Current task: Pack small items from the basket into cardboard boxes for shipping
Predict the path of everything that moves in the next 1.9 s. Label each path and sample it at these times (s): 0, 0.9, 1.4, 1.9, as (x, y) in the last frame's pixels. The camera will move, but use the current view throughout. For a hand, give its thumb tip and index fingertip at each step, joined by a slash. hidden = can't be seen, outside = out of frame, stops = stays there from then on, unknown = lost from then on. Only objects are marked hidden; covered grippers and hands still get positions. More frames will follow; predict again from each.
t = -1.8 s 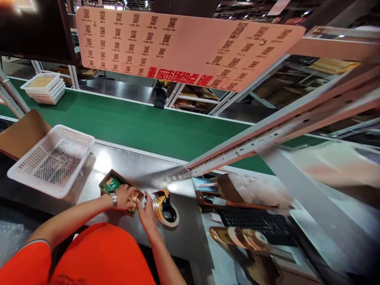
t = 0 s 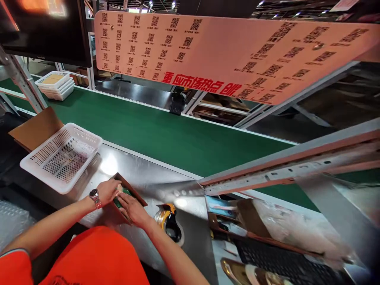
left hand: (116, 190)/(119, 183) (123, 200)/(115, 187) (122, 200)/(115, 177) (120, 189)/(117, 178)
right hand: (119, 209)/(114, 197) (125, 195)/(117, 195) (118, 207)/(127, 187) (119, 209)/(122, 194)

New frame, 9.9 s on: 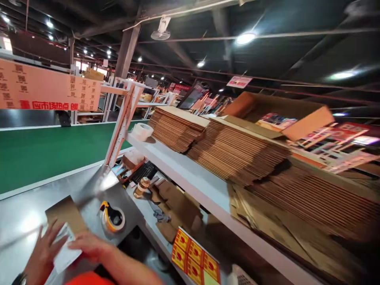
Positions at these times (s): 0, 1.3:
white shipping label: (65, 249) (108, 244)
left hand: (57, 241)/(68, 236) (117, 254)/(112, 260)
right hand: (68, 241)/(70, 249) (122, 266)/(116, 265)

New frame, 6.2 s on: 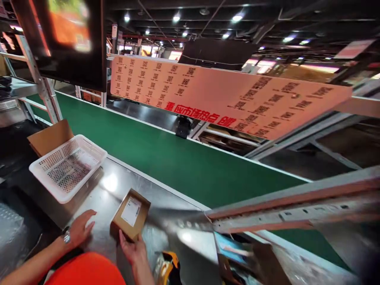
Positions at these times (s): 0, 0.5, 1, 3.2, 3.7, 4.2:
small brown cardboard box: (130, 215) (123, 141) stops
white shipping label: (131, 211) (127, 147) stops
white perforated plastic basket: (69, 167) (73, 166) (70, 153) hidden hidden hidden
flattened cardboard box: (51, 138) (51, 138) (51, 138) (51, 138) (57, 142) (75, 155)
left hand: (95, 222)/(98, 217) (59, 189)/(45, 186) (73, 172)/(60, 154) (65, 183)/(66, 170) (50, 154)/(41, 149) (76, 156)/(80, 159)
right hand: (139, 223)/(133, 228) (121, 186)/(120, 183) (126, 250)/(126, 250) unknown

